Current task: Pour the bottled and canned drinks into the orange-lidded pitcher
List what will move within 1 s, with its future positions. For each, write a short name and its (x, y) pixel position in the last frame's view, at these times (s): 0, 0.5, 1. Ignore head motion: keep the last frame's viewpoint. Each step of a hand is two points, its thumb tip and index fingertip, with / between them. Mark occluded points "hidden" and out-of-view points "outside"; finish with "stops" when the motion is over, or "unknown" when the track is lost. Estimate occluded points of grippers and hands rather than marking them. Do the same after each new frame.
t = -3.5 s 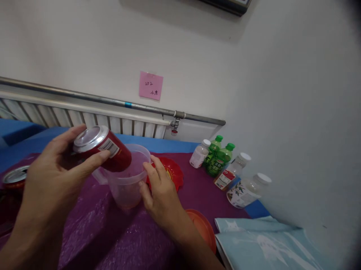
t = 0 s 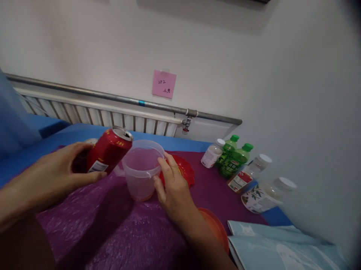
red soda can: (109, 152) (97, 137) (111, 147)
left hand: (106, 169)/(99, 150) (107, 150)/(100, 148) (114, 155)/(105, 154)

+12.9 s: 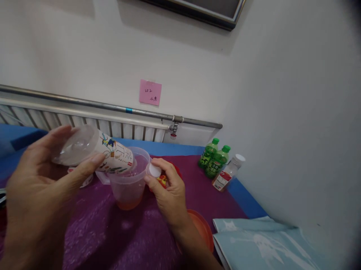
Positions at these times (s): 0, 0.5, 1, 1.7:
clear bottle with white bird-and-leaf label: (97, 151) (93, 188) (91, 213) (86, 236)
right hand: (147, 176)/(151, 162) (147, 176)/(151, 160) (137, 187)/(141, 166) (113, 218)/(104, 190)

